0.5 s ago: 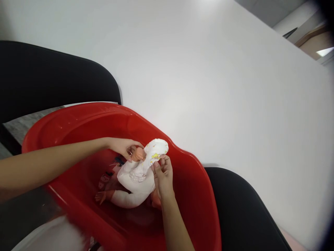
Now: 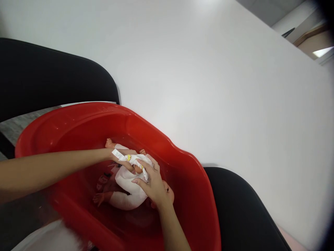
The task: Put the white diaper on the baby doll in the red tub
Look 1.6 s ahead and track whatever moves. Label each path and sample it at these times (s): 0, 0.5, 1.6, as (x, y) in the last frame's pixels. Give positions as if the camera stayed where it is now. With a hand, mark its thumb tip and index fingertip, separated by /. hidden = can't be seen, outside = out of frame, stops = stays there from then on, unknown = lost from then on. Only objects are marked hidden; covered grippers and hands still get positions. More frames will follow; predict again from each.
white diaper: (134, 162) (130, 175) (139, 171)
right hand: (134, 178)/(136, 161) (134, 175)/(134, 164) (145, 172)/(141, 164)

